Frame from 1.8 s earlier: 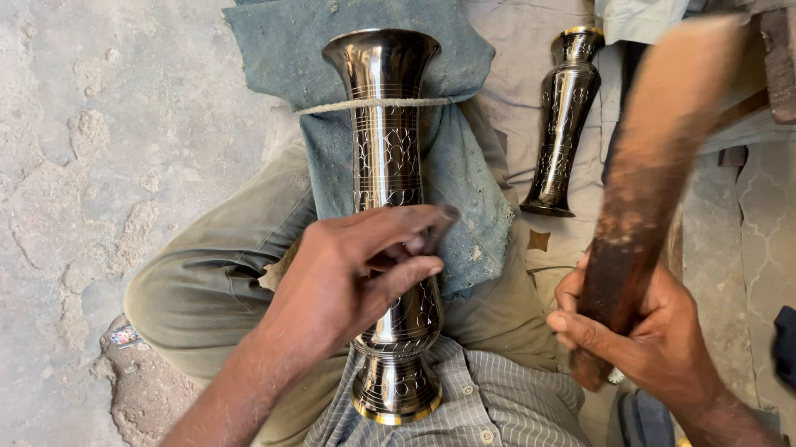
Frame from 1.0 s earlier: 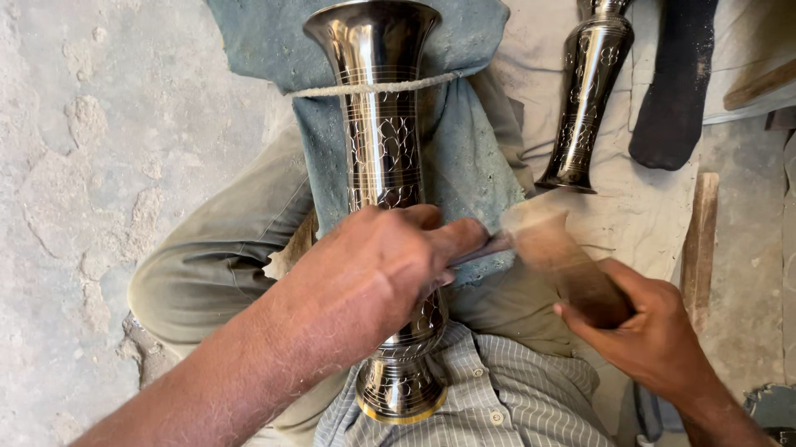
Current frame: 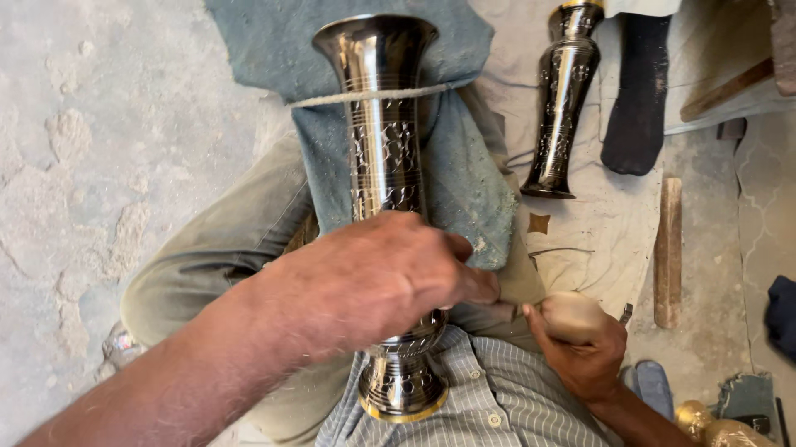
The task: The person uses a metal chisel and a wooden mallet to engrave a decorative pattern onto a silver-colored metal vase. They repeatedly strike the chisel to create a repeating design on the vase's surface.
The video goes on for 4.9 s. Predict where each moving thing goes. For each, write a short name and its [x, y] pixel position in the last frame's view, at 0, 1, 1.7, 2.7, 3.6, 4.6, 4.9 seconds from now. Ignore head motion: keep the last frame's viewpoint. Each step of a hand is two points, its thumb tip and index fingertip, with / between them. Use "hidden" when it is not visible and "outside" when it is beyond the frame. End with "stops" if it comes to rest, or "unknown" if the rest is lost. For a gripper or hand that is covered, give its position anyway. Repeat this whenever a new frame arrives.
wooden mallet stick: [572, 319] [678, 252] [503, 126] [484, 248] [571, 228] [638, 282] [552, 281]
metal chisel: [479, 308] [463, 254] [393, 226] [333, 243] [457, 244] [477, 256] [478, 248]
large engraved metal vase: [388, 202] [388, 202] [388, 202] [391, 219] [392, 180] stops
left hand: [466, 269]/[506, 278] [457, 278]/[489, 239] [405, 258]/[386, 205] [362, 244]/[348, 222] [435, 249]/[463, 219] [467, 278]/[514, 248] [455, 254]/[502, 232]
right hand: [546, 319]/[562, 302] [561, 305]/[576, 285] [592, 167]/[554, 108] [476, 307]/[460, 264] [558, 304]/[567, 268] [551, 322]/[565, 310] [531, 338]/[545, 317]

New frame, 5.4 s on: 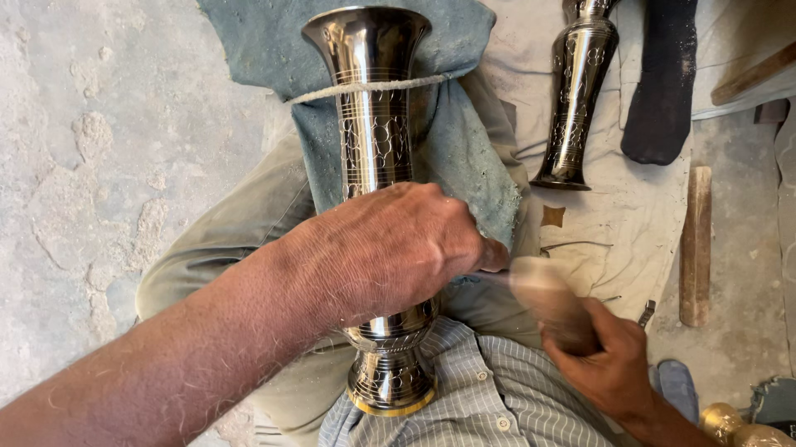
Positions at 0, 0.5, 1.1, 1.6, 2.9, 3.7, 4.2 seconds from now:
wooden mallet stick: [556, 308] [557, 257] [534, 150] [502, 109] [695, 188] [549, 107] [324, 60]
metal chisel: [488, 274] [453, 242] [399, 214] [371, 219] [412, 213] [387, 212] [340, 245]
left hand: [458, 243]/[499, 259] [438, 265]/[463, 228] [414, 246]/[407, 193] [394, 243]/[366, 205] [418, 247]/[416, 209] [395, 245]/[389, 192] [369, 247]/[337, 242]
right hand: [539, 340]/[555, 317] [548, 320]/[563, 290] [581, 219]/[542, 160] [583, 151]/[559, 81] [603, 314]/[631, 238] [604, 193]/[579, 117] [522, 105]/[449, 77]

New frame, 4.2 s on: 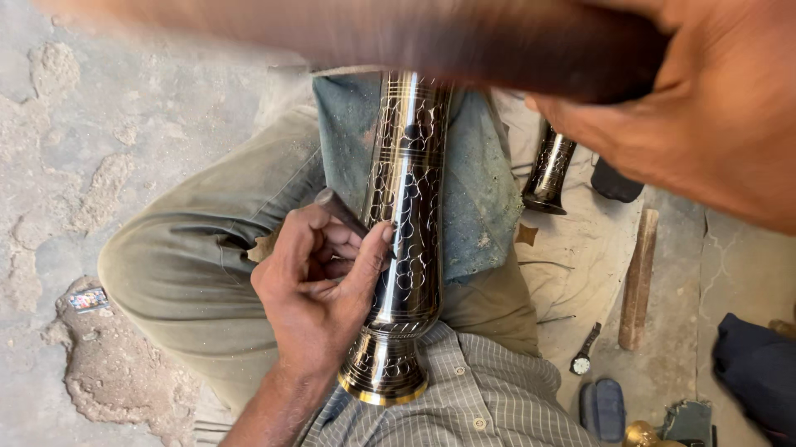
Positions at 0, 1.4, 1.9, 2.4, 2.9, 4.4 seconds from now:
wooden mallet stick: [386, 31] [518, 231] [445, 245] [439, 247] [453, 260] [566, 240]
metal chisel: [354, 223] hidden hidden hidden hidden [455, 241]
left hand: [384, 229]/[351, 220] [421, 368]/[407, 348] [402, 381]/[385, 367] [398, 384]/[380, 369] [386, 326]/[368, 311] [440, 265]/[452, 229]
right hand: [567, 111]/[505, 72] [471, 280]/[474, 269] [440, 291]/[459, 293] [433, 291]/[448, 289] [445, 311]/[446, 298] [544, 311]/[550, 283]

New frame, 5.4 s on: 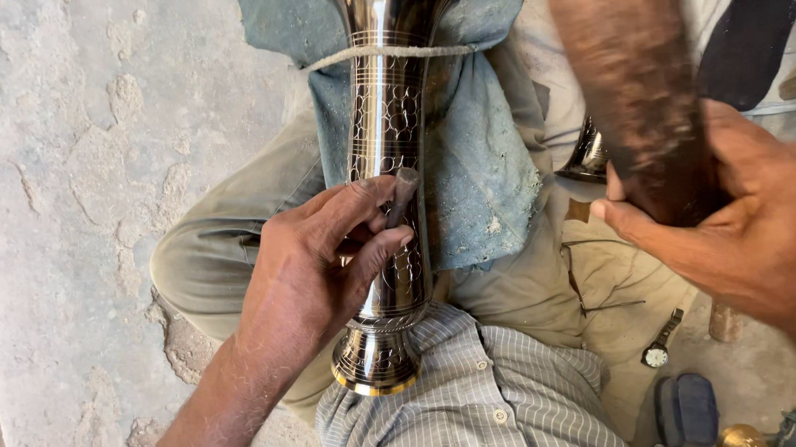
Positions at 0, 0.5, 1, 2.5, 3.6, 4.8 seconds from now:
wooden mallet stick: [641, 106] [431, 161] [580, 73] [611, 292] [460, 82] [313, 244]
metal chisel: [399, 205] [342, 237] [341, 242] [464, 278] [368, 222] hidden
left hand: [403, 246]/[393, 188] [369, 234]/[342, 233] [376, 243]/[343, 249] [430, 275]/[459, 267] [394, 241]/[367, 208] [373, 257]/[338, 255]
right hand: [606, 215]/[610, 174] [518, 152]/[479, 90] [416, 249]/[380, 175] [551, 308]/[560, 296] [543, 158]/[521, 107] [532, 195]/[487, 153]

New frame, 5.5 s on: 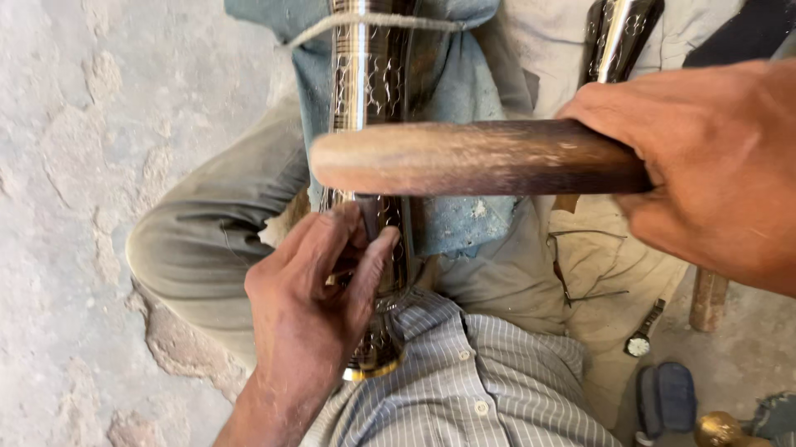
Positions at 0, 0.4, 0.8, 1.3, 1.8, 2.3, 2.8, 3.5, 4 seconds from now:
wooden mallet stick: [485, 158] [658, 110] [609, 214] [673, 263] [446, 72] [368, 115] outside [480, 127] [449, 230]
metal chisel: [371, 220] [410, 219] [442, 231] [405, 223] [329, 206] [349, 232] [333, 210] [261, 294] [301, 206]
large engraved metal vase: [368, 114] [368, 114] [368, 114] [368, 114] [368, 114] [368, 114] [368, 114] [368, 114] [376, 193]
left hand: [388, 240]/[362, 215] [410, 242]/[407, 201] [421, 256]/[432, 224] [404, 254]/[406, 227] [365, 231]/[336, 199] [374, 233]/[343, 215] [366, 221]/[336, 220] [288, 246]/[263, 251] [298, 198]/[299, 209]
right hand: [600, 169]/[573, 139] [588, 203]/[595, 190] [560, 268]/[571, 244] [572, 263]/[594, 255] [565, 139]/[556, 97] [553, 163]/[549, 139] [580, 101]/outside [542, 198]/[548, 153] [430, 279]/[432, 242]

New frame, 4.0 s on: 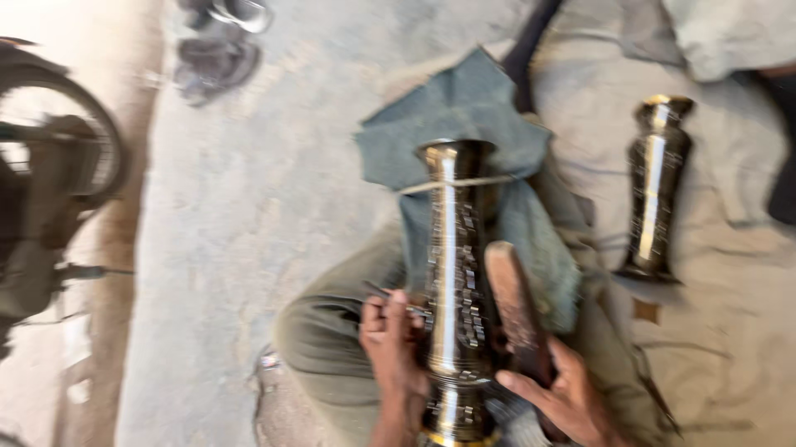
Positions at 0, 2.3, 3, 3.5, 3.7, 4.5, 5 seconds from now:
wooden mallet stick: [522, 329] hidden [668, 354] [644, 406] [634, 415] [650, 320] [593, 244]
metal chisel: [398, 302] [436, 279] [530, 295] [539, 326] [549, 336] [522, 290] [486, 274]
large engraved metal vase: [456, 292] [468, 256] stops
left hand: [397, 295]/[396, 304] [455, 289]/[446, 266] [528, 318]/[545, 293] [525, 311]/[562, 319] [524, 321]/[561, 333] [513, 310]/[528, 285] [494, 297]/[486, 262]
right hand: [507, 375]/[507, 340] [557, 315]/[568, 289] [621, 419]/[634, 393] [629, 424]/[659, 406] [629, 431]/[650, 411] [656, 382]/[667, 361] [659, 292]/[626, 231]

